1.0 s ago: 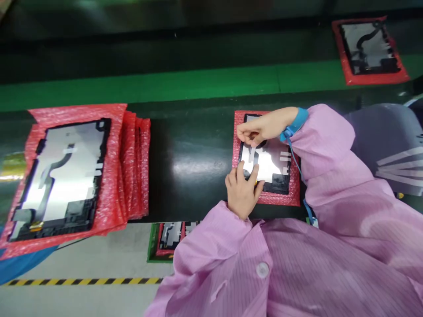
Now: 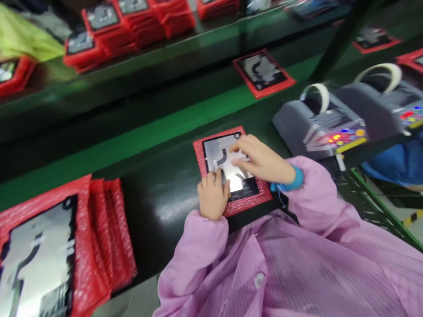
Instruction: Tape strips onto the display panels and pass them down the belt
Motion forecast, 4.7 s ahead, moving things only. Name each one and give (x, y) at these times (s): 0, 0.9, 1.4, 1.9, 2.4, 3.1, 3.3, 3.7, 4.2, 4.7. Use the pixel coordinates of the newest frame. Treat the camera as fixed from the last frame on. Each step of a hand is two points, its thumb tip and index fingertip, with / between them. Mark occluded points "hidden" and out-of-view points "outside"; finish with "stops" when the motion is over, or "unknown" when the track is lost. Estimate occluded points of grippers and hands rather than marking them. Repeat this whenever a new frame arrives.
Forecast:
display panel on red bubble wrap: (231, 167) (229, 167) (233, 167) (233, 167) (233, 167) (233, 158) (206, 182) outside (1, 287) (11, 281)
display panel on red bubble wrap: (262, 70) (262, 70) (262, 70) (262, 70) (262, 70) (262, 70) (262, 70) (262, 70) (233, 83) (198, 98)
white tape strip: (340, 162) (249, 153) (224, 150) (223, 151) (224, 153) hidden hidden hidden hidden hidden
left hand: (227, 180)/(219, 169) (228, 173)/(221, 162) (228, 172)/(224, 158) (229, 170)/(226, 158) (219, 171)/(216, 163) (211, 170)/(205, 162) (167, 202)/(157, 184) outside outside outside

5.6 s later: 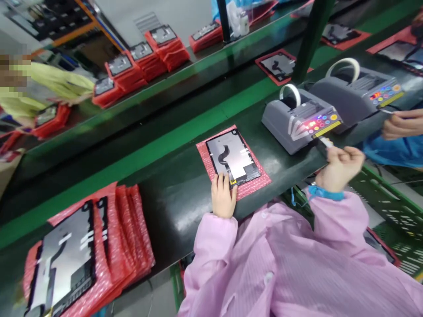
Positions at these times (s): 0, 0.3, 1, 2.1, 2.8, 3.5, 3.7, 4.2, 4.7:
display panel on red bubble wrap: (232, 158) (224, 157) (218, 157) (233, 156) (227, 154) (222, 153) (222, 153) (223, 153) (225, 155)
white tape strip: (327, 143) (242, 159) (217, 162) hidden hidden hidden hidden hidden hidden
white tape strip: hidden hidden hidden (405, 125) (232, 143) (226, 146) stops
left hand: (234, 185)/(229, 174) (239, 181)/(233, 171) (240, 178)/(231, 169) (235, 162)/(227, 153) (236, 161)/(228, 150) (231, 164)/(230, 150) stops
right hand: (334, 147)/(349, 153) (249, 151)/(254, 142) (218, 158)/(215, 157) (390, 114)/(390, 114) (231, 139)/(239, 134) (228, 144)/(228, 137) (228, 145)/(228, 138) (225, 141)/(228, 135) (227, 145)/(227, 138)

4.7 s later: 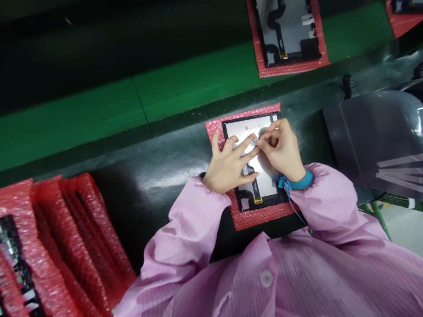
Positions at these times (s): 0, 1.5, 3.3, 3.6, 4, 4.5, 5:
display panel on red bubble wrap: (256, 162) (261, 155) hidden outside stops
display panel on red bubble wrap: (287, 29) (287, 29) (203, 45) (216, 71) (244, 132) (264, 170) (272, 178)
white tape strip: (416, 199) (416, 199) (416, 199) (416, 199) (416, 199) (416, 199) (332, 188)
left hand: (256, 173)/(261, 148) (235, 175)/(227, 168) unknown
right hand: (259, 142)/(264, 129) (286, 138)/(294, 132) (231, 54)/(239, 63) unknown

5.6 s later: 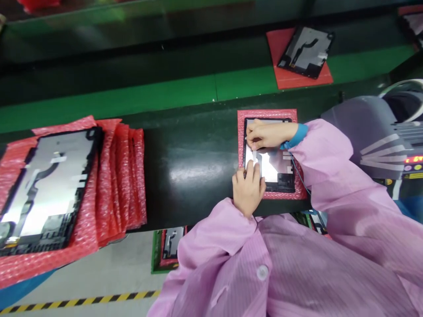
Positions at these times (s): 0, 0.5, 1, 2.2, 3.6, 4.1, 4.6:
display panel on red bubble wrap: (270, 156) (268, 156) (259, 154) (266, 158) (193, 162) (168, 162) (168, 162)
display panel on red bubble wrap: (306, 52) (306, 52) (306, 52) (306, 52) (306, 52) (272, 50) (237, 49)
white tape strip: (397, 189) (397, 189) outside (267, 140) hidden hidden hidden
left hand: (260, 177)/(257, 164) (261, 178)/(258, 165) (264, 160)/(261, 146) (268, 160)/(266, 144) (165, 158)/(163, 147) (207, 101)/(201, 98) (205, 82)/(209, 77)
right hand: (250, 150)/(256, 150) (255, 126)/(260, 119) outside (270, 135)/(270, 140) (250, 106)/(253, 109) unknown

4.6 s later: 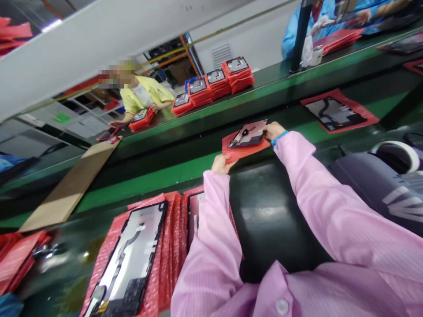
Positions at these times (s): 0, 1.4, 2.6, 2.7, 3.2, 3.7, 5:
display panel on red bubble wrap: (249, 136) (264, 193) (282, 199) (283, 198) (284, 197) (286, 196) (257, 194)
white tape strip: hidden outside (263, 203) (263, 203) (262, 204) (261, 207) hidden
left hand: (230, 157)/(232, 152) (261, 233)/(262, 218) (278, 238)/(273, 207) (278, 238)/(273, 207) (278, 243)/(272, 208) (278, 240)/(271, 207) (270, 214)/(270, 199)
right hand: (256, 124)/(259, 124) outside (260, 202)/(267, 199) (261, 201)/(268, 199) (261, 206)/(265, 201) (258, 207)/(263, 201) outside

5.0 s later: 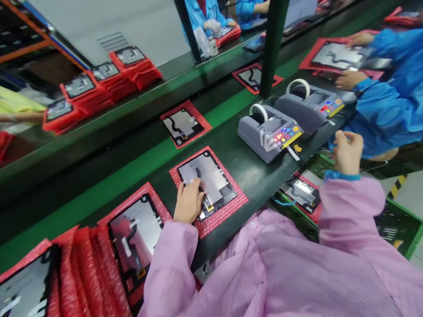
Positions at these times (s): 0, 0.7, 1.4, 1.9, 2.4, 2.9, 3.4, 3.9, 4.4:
display panel on red bubble wrap: (183, 125) (183, 125) (183, 125) (183, 125) (183, 125) (183, 125) (138, 150) (135, 149) (128, 144)
white tape strip: (337, 139) (203, 172) (199, 171) (199, 171) (199, 171) (199, 173) (197, 170) hidden hidden
left hand: (202, 193)/(201, 181) (205, 185)/(202, 174) (204, 184)/(202, 173) (204, 184)/(200, 173) (205, 184)/(200, 175) (205, 182)/(204, 176) (131, 166)/(131, 173) (139, 148)/(134, 146) (111, 143)/(115, 144)
right hand: (333, 128)/(336, 139) (205, 166)/(210, 168) (201, 169)/(203, 173) (212, 159)/(213, 154) (201, 166)/(198, 164) (195, 169)/(196, 169) (198, 163)/(197, 165) (200, 160)/(198, 162) (208, 150)/(206, 147)

